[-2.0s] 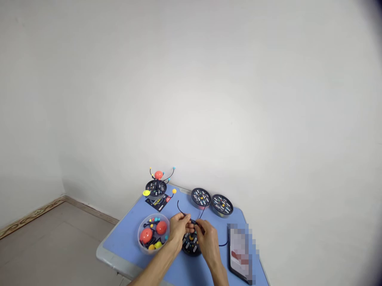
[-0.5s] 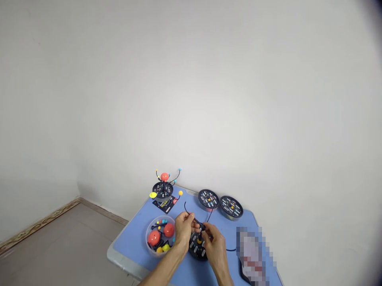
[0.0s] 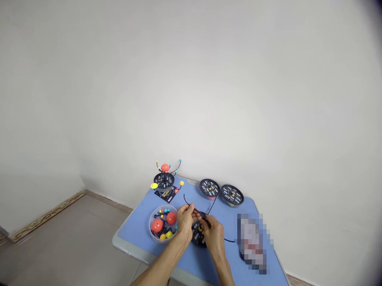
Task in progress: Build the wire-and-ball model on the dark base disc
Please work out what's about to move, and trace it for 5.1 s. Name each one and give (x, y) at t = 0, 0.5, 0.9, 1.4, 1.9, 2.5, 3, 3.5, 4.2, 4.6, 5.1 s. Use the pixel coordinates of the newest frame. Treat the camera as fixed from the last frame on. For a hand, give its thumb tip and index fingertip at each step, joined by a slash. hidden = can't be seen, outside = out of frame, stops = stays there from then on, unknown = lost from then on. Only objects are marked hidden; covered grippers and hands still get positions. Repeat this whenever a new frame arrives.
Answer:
black curved wire arm with connector: (192, 208) (193, 205) (195, 206) (193, 210) (195, 210) (195, 218) (198, 215) stops
long black connector rod with ring: hidden hidden hidden hidden hidden hidden hidden hidden (163, 215) (157, 215) (147, 215)
left hand: (197, 200)/(194, 210) (197, 197)/(194, 205) (197, 200)/(195, 207) (198, 203)/(195, 211) (204, 208)/(197, 208) (204, 218)/(199, 218) (199, 232)/(200, 222) (152, 213)/(158, 215) (148, 218)/(155, 215) (150, 212)/(155, 210) (139, 218)/(144, 213)
right hand: (202, 216)/(198, 222) (201, 217)/(198, 222) (204, 219)/(203, 212) (205, 218)/(200, 217) (205, 219)/(201, 217) (208, 227)/(205, 235) (208, 225)/(207, 232) (189, 217)/(186, 218) (170, 211)/(166, 214) (165, 211)/(160, 217) (158, 217)/(161, 216)

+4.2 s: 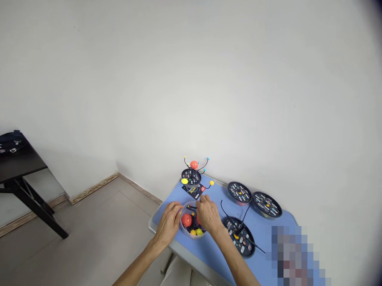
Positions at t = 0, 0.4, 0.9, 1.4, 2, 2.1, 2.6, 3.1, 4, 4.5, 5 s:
long black connector rod with ring: (192, 209) (188, 208) (179, 207) (178, 207) (192, 227) (194, 228) (207, 242) (215, 269) outside outside outside
bent black wire: hidden hidden hidden (199, 204) (215, 235) (217, 238) (232, 259) (249, 274) (240, 279) (236, 283) (231, 276)
left hand: (180, 210)/(186, 208) (183, 205)/(187, 204) (173, 209)/(177, 204) (173, 210)/(174, 204) (186, 229)/(188, 224) (188, 233)/(190, 226) (201, 253)/(203, 244) (207, 278)/(208, 267) (215, 277)/(217, 279) outside (222, 276)/outside
right hand: (200, 207)/(195, 209) (197, 206)/(191, 211) (186, 210)/(189, 210) (199, 203)/(197, 208) (214, 231)/(214, 236) (216, 234)/(215, 239) (237, 261)/(225, 245) (252, 270)/(241, 264) (244, 268)/(236, 270) (239, 272)/(232, 271) (235, 278)/(227, 275)

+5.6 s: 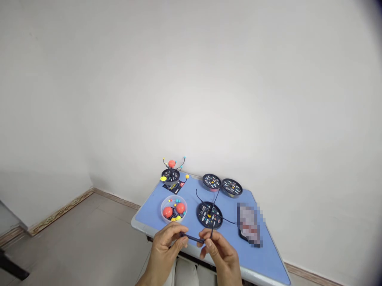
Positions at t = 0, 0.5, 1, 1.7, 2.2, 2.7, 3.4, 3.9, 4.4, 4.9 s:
long black connector rod with ring: (192, 238) (192, 236) (188, 231) (190, 233) (193, 240) (195, 240) (200, 237) (210, 232) (215, 216) (217, 208)
bent black wire: (211, 236) (206, 233) (213, 230) (213, 236) (217, 240) (217, 242) (216, 239) (225, 233) (235, 224) (236, 219)
left hand: (187, 236)/(189, 232) (188, 239)/(191, 230) (179, 229)/(183, 228) (180, 229)/(183, 228) (184, 239)/(188, 236) (186, 240)/(189, 236) (191, 235)/(195, 235) (204, 227)/(208, 229) (211, 212)/(212, 204) (214, 200)/(218, 201)
right hand: (208, 237)/(203, 238) (203, 231)/(199, 235) (210, 229)/(204, 233) (208, 237)/(204, 239) (213, 240)/(209, 241) (213, 241)/(209, 242) (214, 237)/(207, 241) (221, 229)/(217, 241) (221, 218)/(220, 223) (220, 211)/(218, 214)

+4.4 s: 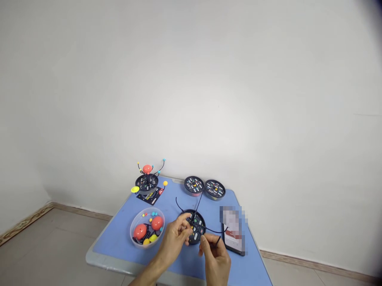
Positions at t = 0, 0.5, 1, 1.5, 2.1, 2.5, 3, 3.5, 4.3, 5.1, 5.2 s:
long black connector rod with ring: (196, 232) (198, 220) (196, 223) (196, 227) stops
bent black wire: (218, 241) (219, 233) (209, 241) (207, 240) (203, 240) (201, 242) stops
curved black wire: hidden hidden hidden hidden hidden hidden hidden hidden (144, 234) (169, 225) (170, 231)
left hand: (192, 228)/(193, 216) (195, 212)/(200, 211) (194, 214)/(199, 217) (189, 220)/(193, 226) (189, 219)/(195, 216) (142, 227)/(146, 220) (135, 224)/(140, 221) (135, 225)/(140, 223) (134, 224)/(140, 224) (148, 230)/(150, 233) (146, 229)/(151, 233)
right hand: (202, 235)/(202, 240) (201, 225)/(200, 229) (199, 226)/(195, 227) (196, 228)/(193, 234) (198, 240)/(205, 228) unknown

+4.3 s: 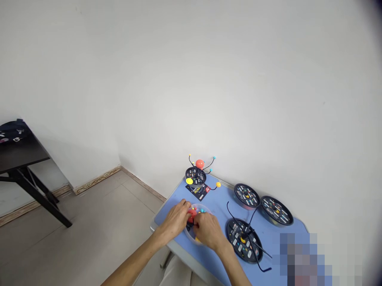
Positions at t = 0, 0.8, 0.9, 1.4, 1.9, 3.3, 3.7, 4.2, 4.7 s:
curved black wire: (195, 225) (232, 234) (232, 241) (235, 248) (233, 245) outside outside outside outside
left hand: (187, 211)/(191, 214) (198, 223)/(200, 226) (196, 220)/(200, 226) (200, 227)/(208, 239) (203, 216)/(209, 224) (224, 269)/(232, 264) (227, 276)/(237, 269) (223, 273)/(231, 264) (225, 273)/(229, 267)
right hand: (200, 225)/(194, 228) (238, 228)/(234, 235) (239, 234)/(234, 242) (241, 240)/(235, 249) (240, 238)/(234, 246) outside/(248, 280) outside outside outside/(248, 280)

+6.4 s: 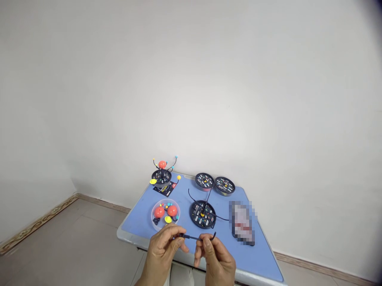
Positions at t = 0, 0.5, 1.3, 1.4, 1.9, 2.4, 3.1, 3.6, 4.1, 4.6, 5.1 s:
curved black wire: (204, 239) (203, 239) (204, 237) (205, 237) (205, 232) (197, 234) (202, 193) (206, 190) (201, 191) (200, 194) (201, 196)
short black connector with ring: (184, 236) (185, 237) (189, 235) (189, 234) (194, 238) (188, 255) (205, 203) (206, 196) (204, 200) (203, 202) (203, 206)
left hand: (182, 236)/(186, 233) (183, 237)/(187, 233) (187, 238)/(192, 230) (187, 238)/(192, 229) (187, 228)/(193, 229) (198, 241)/(194, 249) (208, 193)/(205, 200) (210, 185)/(206, 189) (209, 191)/(204, 197) (207, 196)/(203, 200) (204, 200)/(203, 205)
right hand: (205, 237)/(199, 239) (204, 237)/(199, 239) (204, 235)/(199, 235) (204, 234)/(200, 234) (205, 226)/(201, 236) (195, 227)/(194, 241) (207, 204)/(206, 206) (209, 195)/(209, 200) (208, 202)/(206, 206) (209, 205)/(208, 212) (208, 208)/(206, 214)

